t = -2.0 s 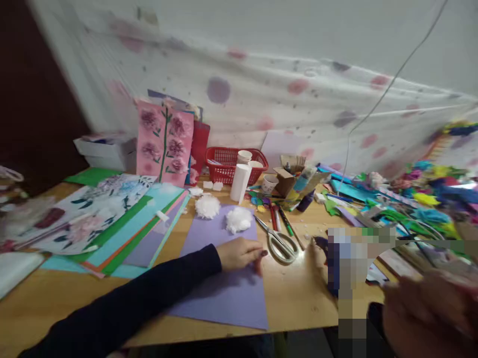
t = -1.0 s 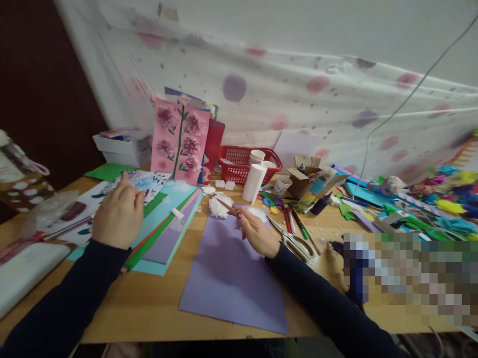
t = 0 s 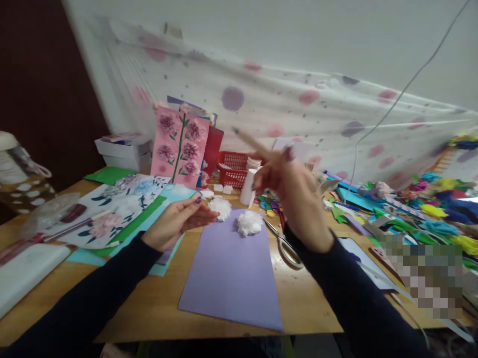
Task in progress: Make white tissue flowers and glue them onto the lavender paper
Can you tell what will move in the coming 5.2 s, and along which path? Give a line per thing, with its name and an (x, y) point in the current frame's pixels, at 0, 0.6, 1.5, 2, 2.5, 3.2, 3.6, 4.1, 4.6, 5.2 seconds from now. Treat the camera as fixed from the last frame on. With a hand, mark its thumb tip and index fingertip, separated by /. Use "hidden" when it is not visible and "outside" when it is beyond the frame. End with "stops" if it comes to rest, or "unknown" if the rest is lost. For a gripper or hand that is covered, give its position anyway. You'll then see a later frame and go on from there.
flat wooden stick: (263, 151) (242, 206) (296, 193) (279, 196) (306, 192) (283, 209) (306, 207) (287, 205) (308, 208) (285, 214)
left hand: (205, 200)/(207, 212) (237, 212)/(240, 220) (199, 214)/(195, 220) (262, 213)/(263, 212) (259, 212)/(256, 216) (265, 224)/(269, 223) (242, 202)/(245, 197) (266, 203)/(278, 224) (253, 214)/(255, 211) (254, 205)/(254, 207)
right hand: (286, 146)/(249, 160) (234, 234)/(229, 214) (278, 207)/(275, 201) (265, 211)/(256, 202) (294, 199)/(289, 202) (273, 224)/(268, 228) (292, 207)/(288, 208) (274, 211)/(264, 203) (292, 215)/(289, 212) (261, 221)/(262, 220)

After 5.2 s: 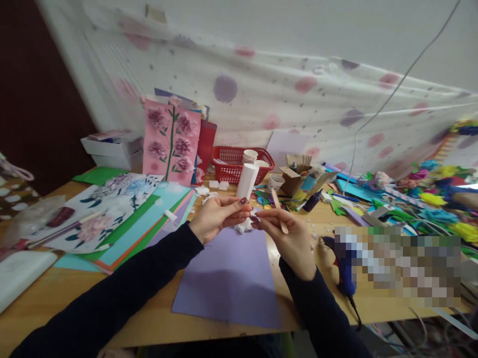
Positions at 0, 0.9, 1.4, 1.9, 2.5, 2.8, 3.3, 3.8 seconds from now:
flat wooden stick: (279, 210) (306, 206) (283, 202) (260, 207) (283, 201) (282, 201) (297, 208) (285, 208)
left hand: (247, 202)/(248, 204) (229, 192)/(229, 187) (262, 222)/(262, 215) (254, 210)/(254, 206) (254, 221)/(250, 208) (256, 227)/(249, 209) (248, 223)/(251, 209) (255, 215)/(256, 214)
right hand: (255, 218)/(256, 217) (276, 215)/(286, 216) (260, 217)/(269, 217) (244, 225)/(244, 212) (255, 219)/(251, 216) (250, 230)/(248, 225) (265, 220)/(269, 217) (263, 219)/(262, 218)

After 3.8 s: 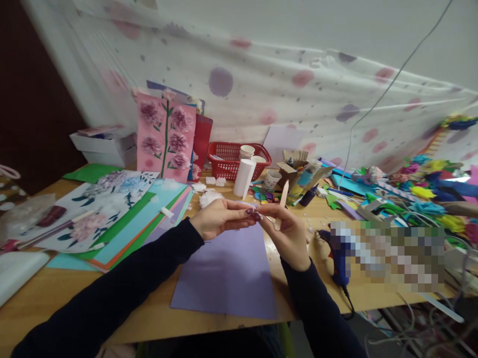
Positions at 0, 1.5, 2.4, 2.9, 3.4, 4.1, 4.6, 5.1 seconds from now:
flat wooden stick: (282, 203) hidden (283, 251) (278, 225) (275, 211) (272, 223) (261, 244) (259, 240)
left hand: (253, 210)/(253, 210) (343, 212)/(329, 221) (139, 174)/(139, 172) (115, 191)/(114, 188) unknown
right hand: (261, 214)/(260, 213) (271, 213)/(263, 223) (294, 239)/(273, 222) unknown

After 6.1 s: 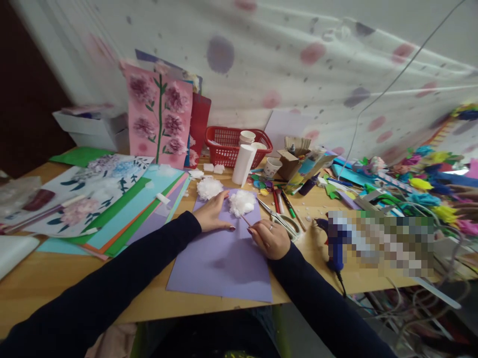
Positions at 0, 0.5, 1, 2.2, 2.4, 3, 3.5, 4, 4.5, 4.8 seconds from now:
flat wooden stick: (251, 226) (258, 230) (258, 227) (273, 229) (276, 228) (264, 211) (257, 208) (252, 205) (267, 206) (267, 207)
small white tissue square: hidden hidden hidden (203, 173) (224, 183) (248, 202) (246, 203) hidden hidden hidden
left hand: (233, 230)/(232, 192) (202, 178)/(198, 188) (168, 167)/(168, 166) (198, 172)/(198, 156) (223, 185)/(225, 169) (245, 203)/(246, 189) (233, 210)/(235, 193) (233, 222)/(234, 196) (200, 173)/(202, 172) (163, 167)/(167, 163)
right hand: (251, 229)/(251, 235) (267, 231)/(259, 236) (268, 229)/(260, 235) (283, 231)/(273, 237) (290, 230)/(275, 236) (275, 206)/(264, 216) (264, 202)/(258, 213) (260, 194)/(254, 206) (288, 197)/(270, 208) (287, 197)/(271, 209)

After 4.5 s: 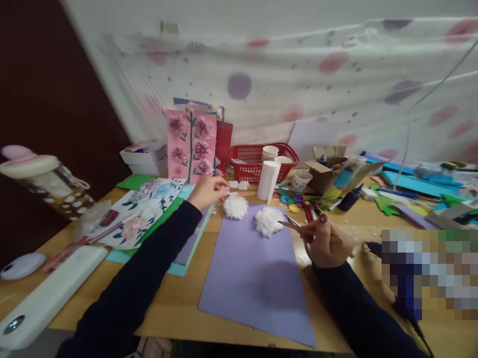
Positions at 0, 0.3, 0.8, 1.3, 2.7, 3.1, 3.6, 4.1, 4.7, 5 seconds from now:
flat wooden stick: (297, 228) (297, 228) (298, 230) (296, 229) (279, 231) (285, 227) (282, 231) (278, 228) (278, 224) (285, 231)
small white tissue square: hidden hidden hidden hidden (250, 207) (266, 221) (269, 221) (264, 223) (265, 223) (268, 225)
left hand: (225, 193)/(227, 192) (193, 188)/(197, 185) (198, 192)/(203, 180) (198, 194)/(203, 180) (245, 207)/(251, 185) (261, 226)/(268, 207) (264, 220)/(271, 205) (259, 235)/(256, 215) (261, 241)/(254, 220) (260, 238)/(258, 220)
right hand: (321, 218)/(301, 230) (320, 219)/(302, 230) (320, 218)/(302, 230) (318, 218)/(301, 231) (291, 223)/(286, 236) (296, 219)/(289, 231) (296, 225)/(288, 237) (285, 223)/(283, 234) (286, 219)/(282, 231) (296, 223)/(288, 235)

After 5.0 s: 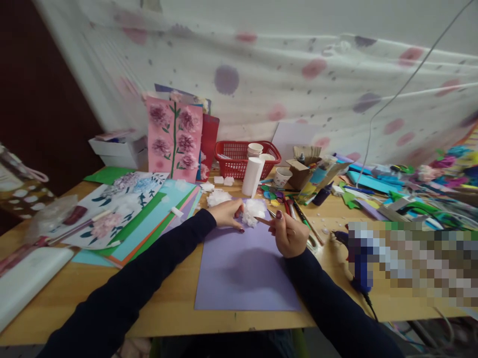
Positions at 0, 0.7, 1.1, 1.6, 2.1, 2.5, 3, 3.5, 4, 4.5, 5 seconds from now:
small white tissue square: hidden hidden hidden (227, 180) (248, 204) (238, 237) (238, 237) (238, 237) (254, 213) (254, 214) (250, 217)
left hand: (244, 231)/(242, 214) (186, 188)/(189, 180) (188, 182)/(188, 169) (220, 185)/(226, 177) (242, 201)/(243, 198) (249, 214)/(250, 212) (236, 235)/(233, 232) (239, 237)/(236, 234) (250, 218)/(249, 212) (252, 213)/(247, 207) (246, 234)/(241, 212)
right hand: (277, 215)/(269, 227) (279, 217)/(271, 227) (281, 216)/(272, 227) (283, 214)/(274, 227) (280, 210)/(272, 222) (279, 207)/(272, 219) (279, 207)/(273, 219) (274, 212)/(269, 225) (277, 209)/(270, 221) (270, 215)/(266, 228) (266, 213)/(263, 225)

